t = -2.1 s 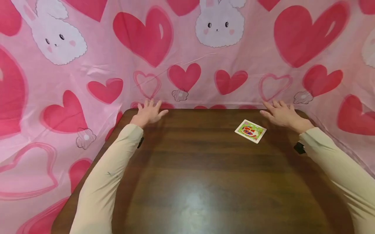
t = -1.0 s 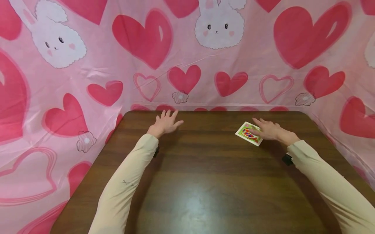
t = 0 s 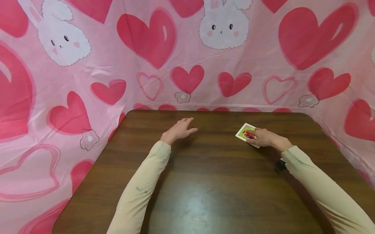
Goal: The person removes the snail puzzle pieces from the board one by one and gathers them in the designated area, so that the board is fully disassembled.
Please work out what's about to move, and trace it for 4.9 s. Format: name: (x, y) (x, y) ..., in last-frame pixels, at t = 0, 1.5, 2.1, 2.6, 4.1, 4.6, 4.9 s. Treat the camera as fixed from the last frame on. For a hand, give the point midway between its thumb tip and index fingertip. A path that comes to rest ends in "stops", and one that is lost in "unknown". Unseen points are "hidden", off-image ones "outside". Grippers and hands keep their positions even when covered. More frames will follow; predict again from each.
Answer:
white snail puzzle board: (251, 135) (229, 141) (219, 145) (217, 146) stops
left hand: (195, 124) (209, 133) (211, 140) (209, 144) (210, 142) (211, 141) (211, 138)
right hand: (248, 137) (231, 142) (221, 146) stops

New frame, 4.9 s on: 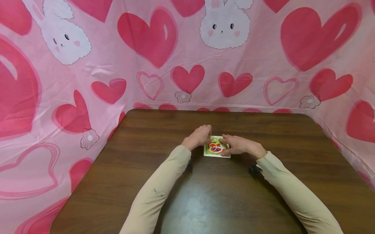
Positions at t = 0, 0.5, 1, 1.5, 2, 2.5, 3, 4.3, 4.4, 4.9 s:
green and pink corner puzzle piece: (209, 140) (207, 135) (195, 134) (183, 133) (175, 136) stops
left hand: (211, 138) (207, 134) (194, 131) (182, 130) (174, 133) (172, 135) (176, 133) (209, 134) (211, 135) (216, 140)

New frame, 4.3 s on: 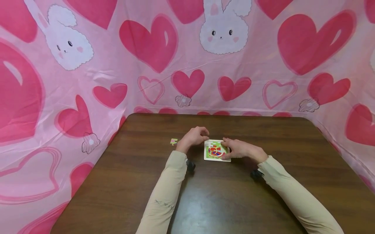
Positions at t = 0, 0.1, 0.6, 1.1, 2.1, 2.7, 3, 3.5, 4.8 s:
green edge puzzle piece: (217, 144) (217, 144) (217, 144) (217, 144) hidden hidden (216, 143) (215, 142) (192, 139)
left hand: (209, 137) (211, 139) (216, 144) (216, 145) (217, 145) (216, 142) (217, 143) (216, 141) (190, 138)

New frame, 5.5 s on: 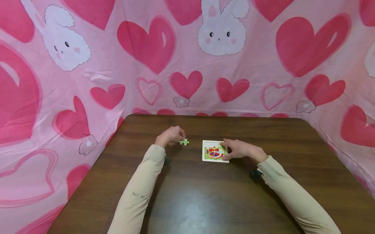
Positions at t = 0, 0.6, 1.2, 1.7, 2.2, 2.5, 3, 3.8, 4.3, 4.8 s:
left hand: (183, 141) (182, 139) (191, 137) (203, 138) (216, 141) (219, 143) (221, 146) stops

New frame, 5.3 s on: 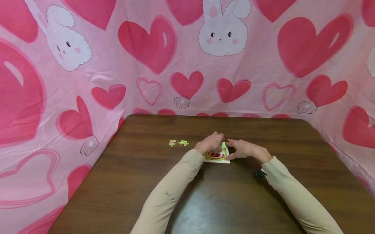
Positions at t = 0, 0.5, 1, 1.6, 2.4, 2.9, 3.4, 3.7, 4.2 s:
light green corner puzzle piece: (224, 146) (224, 144) (219, 143) (206, 143) (197, 143) (196, 144) (196, 146) (196, 146) hidden
left hand: (223, 147) (224, 144) (220, 141) (207, 140) (197, 140) (197, 139) (199, 140) (203, 142) (208, 145)

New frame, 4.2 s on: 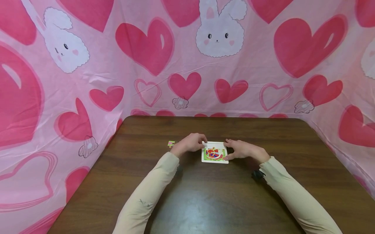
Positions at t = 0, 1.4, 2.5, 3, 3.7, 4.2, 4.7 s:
red and green puzzle piece: (209, 151) (209, 151) (209, 150) (209, 149) (207, 148) (198, 148) (186, 149)
left hand: (206, 146) (211, 152) (211, 150) (211, 150) (209, 148) (200, 147) (188, 147)

